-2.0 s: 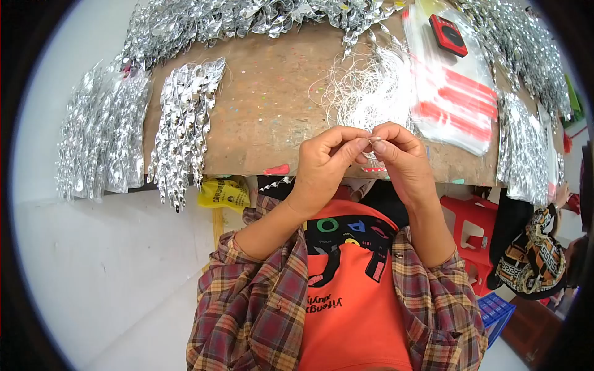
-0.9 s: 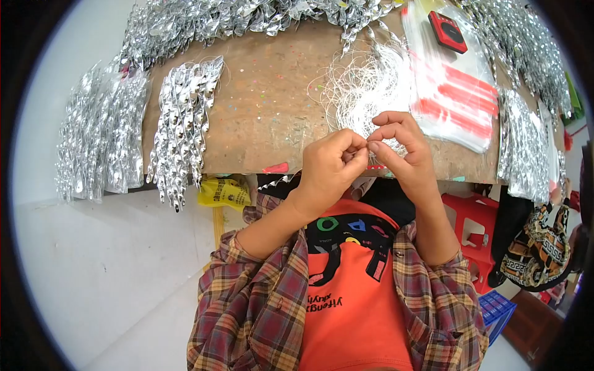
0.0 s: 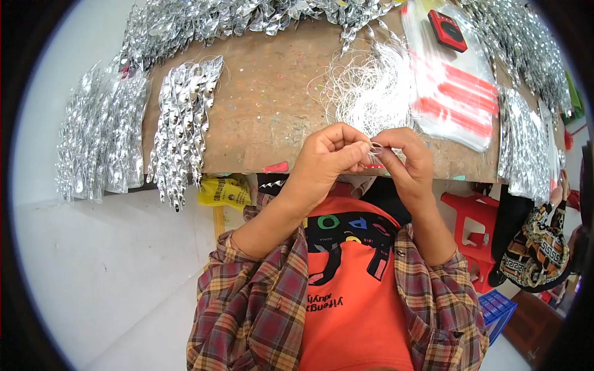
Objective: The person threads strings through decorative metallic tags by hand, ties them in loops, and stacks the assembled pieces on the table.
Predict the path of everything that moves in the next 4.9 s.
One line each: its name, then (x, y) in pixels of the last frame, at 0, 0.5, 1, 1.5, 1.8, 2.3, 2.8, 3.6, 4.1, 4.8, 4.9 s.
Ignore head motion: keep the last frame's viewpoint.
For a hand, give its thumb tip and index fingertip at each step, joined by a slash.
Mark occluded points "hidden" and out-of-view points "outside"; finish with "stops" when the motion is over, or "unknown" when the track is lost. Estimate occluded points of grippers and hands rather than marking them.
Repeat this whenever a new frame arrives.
twisted silver metallic tag: (278, 183) (281, 181) (306, 174) (330, 167) (282, 157) (267, 143) (133, 78) (162, 122) (162, 68) (129, 111) (130, 71)
left hand: (365, 146)/(366, 145) (366, 147)/(368, 144) (357, 143)/(362, 142) (357, 147)/(360, 142) (283, 117)/(283, 114) (270, 105)/(271, 98) (123, 38)/(122, 36) (190, 73)/(184, 55) (162, 71)/(157, 62) (110, 64)/(105, 58) (129, 66)/(125, 58)
right hand: (380, 150)/(378, 143) (390, 144)/(391, 140) (377, 153)/(375, 153) (452, 69)/(450, 63) (453, 38)/(460, 32) (448, 43)/(456, 32) (463, 63)/(465, 55) (457, 30)/(459, 26) (456, 33)/(456, 28) (461, 117)/(467, 101) (462, 124)/(467, 110)

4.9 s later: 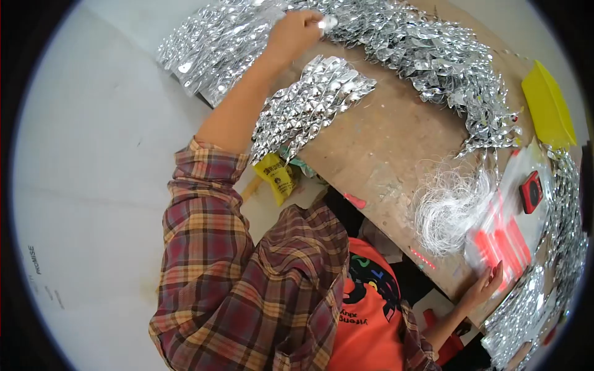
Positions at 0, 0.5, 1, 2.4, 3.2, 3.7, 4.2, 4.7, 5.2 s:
twisted silver metallic tag: (316, 30) (305, 43) (319, 62) hidden hidden hidden hidden hidden hidden
bunch of twisted silver tags: (306, 100) (306, 100) (306, 100) (309, 100) (310, 99) (316, 106) (315, 104) (320, 103) (322, 107)
left hand: (319, 26)/(318, 16) (305, 46)/(305, 37) (317, 59)/(318, 54) (299, 142)/(295, 102) (304, 109)/(291, 65) (317, 115)/(300, 74) (339, 97)/(339, 72) (348, 101)/(350, 74) (443, 76)/(437, 56)

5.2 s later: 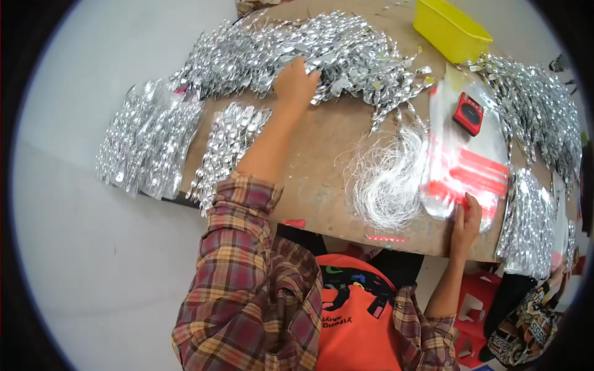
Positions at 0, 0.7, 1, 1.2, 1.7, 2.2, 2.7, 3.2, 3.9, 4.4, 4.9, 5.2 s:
twisted silver metallic tag: hidden hidden (253, 51) (223, 151) (318, 208) (292, 208) (298, 202) (356, 200) (360, 201) (357, 199) (358, 202) (363, 203)
thin white string: hidden hidden hidden hidden hidden hidden (350, 173) (380, 206) (383, 199) (372, 205) (369, 216) (386, 213)
left hand: (315, 74)/(302, 60) (313, 45)/(307, 42) (204, 40)/(214, 39) (163, 87)/(173, 89) (311, 171)/(319, 166) (305, 189)/(311, 183) (308, 200)/(315, 194) (365, 212)/(365, 199) (368, 214)/(373, 202) (367, 211)/(366, 210) (365, 215)/(363, 215) (367, 217)/(367, 215)
right hand: (462, 207)/(469, 196) (464, 208)/(469, 198) (461, 207)/(466, 197) (461, 207)/(466, 198) (404, 233)/(404, 229) (364, 182)/(366, 178) (355, 171)/(356, 171) (386, 205)/(383, 207) (396, 200)/(392, 201) (381, 206)/(379, 202) (378, 218)/(378, 214) (401, 214)/(401, 211)

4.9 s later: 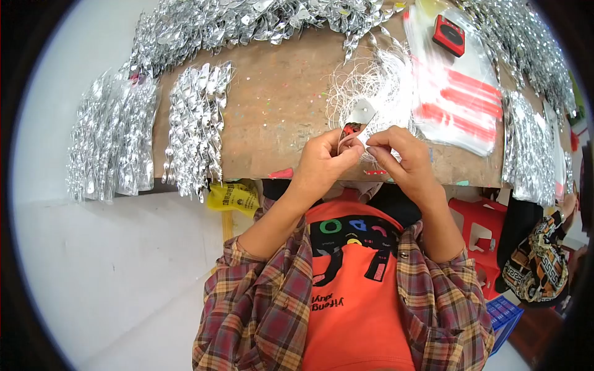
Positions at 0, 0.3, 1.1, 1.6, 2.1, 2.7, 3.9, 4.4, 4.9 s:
twisted silver metallic tag: (349, 133) (355, 134) (369, 134) stops
thin white string: (365, 147) (385, 140) (396, 124) (393, 122) (393, 123) (392, 129) stops
left hand: (361, 146)/(358, 148) (363, 149)/(362, 147) (368, 152)/(374, 141) (366, 151)/(371, 140) (369, 153)/(371, 139) stops
right hand: (376, 148)/(375, 143) (404, 138)/(403, 135) (412, 134)/(412, 130) (408, 132)/(409, 128) (402, 134)/(407, 130) (402, 138)/(402, 135) (404, 137)/(406, 134) stops

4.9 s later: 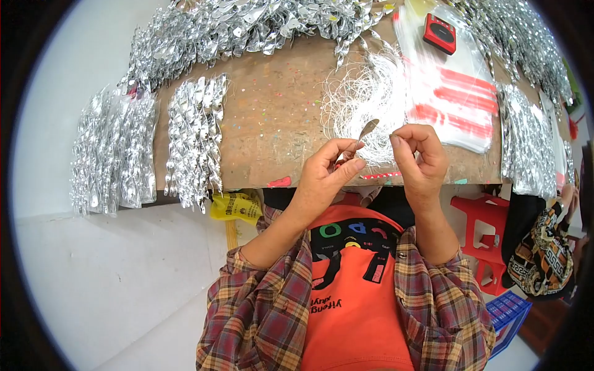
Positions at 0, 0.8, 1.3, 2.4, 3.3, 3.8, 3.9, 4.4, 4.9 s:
twisted silver metallic tag: (357, 142) (358, 142) (367, 153) (362, 173) (351, 148) (331, 159) (331, 162) (353, 207) (261, 224)
thin white string: (386, 132) (382, 133) (377, 147) (373, 151) (384, 141) (371, 144) (370, 145) (357, 171) (362, 167)
left hand: (361, 162)/(361, 146) (361, 161)/(363, 147) (366, 167)/(369, 148) (365, 148)/(367, 147) (350, 154)/(349, 155) (327, 166)/(325, 167) (326, 168)/(324, 171) (353, 188)/(361, 173) (354, 172)/(356, 173)
right hand: (396, 141)/(399, 136) (393, 142)/(394, 138) (383, 146)/(380, 140) (376, 158)/(369, 141) (409, 129)/(404, 131) (403, 125)/(396, 125) (401, 124)/(396, 125) (367, 150)/(364, 154) (371, 153)/(367, 149)

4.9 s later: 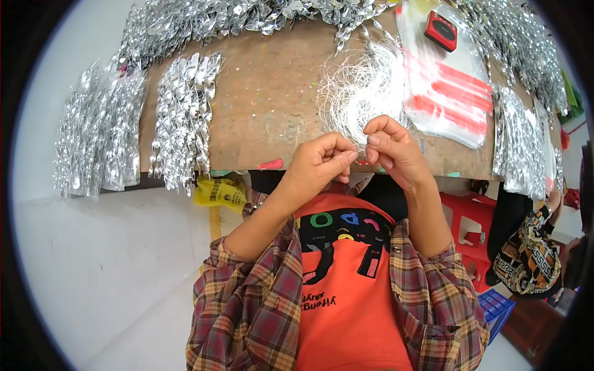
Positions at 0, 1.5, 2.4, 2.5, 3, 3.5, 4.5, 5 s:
twisted silver metallic tag: (252, 206) (269, 191) (260, 196) (260, 196) (265, 191) (268, 190) (258, 195) (264, 191)
thin white string: (362, 150) (358, 140) (355, 139) (355, 139) (355, 139) (349, 138) (351, 136) (363, 133)
left hand: (354, 154)/(355, 156) (348, 138)/(352, 137) (345, 137)/(350, 139) (345, 137)/(349, 139) (347, 146)/(346, 145) (342, 143)/(340, 139) (341, 132)/(343, 133) (343, 139)/(346, 136)
right hand: (372, 136)/(367, 132) (367, 139)/(363, 133) (365, 141)/(364, 136) (364, 142)/(363, 136) (366, 137)/(362, 129) (356, 140)/(358, 137) (358, 139)/(359, 136) (376, 131)/(378, 128)

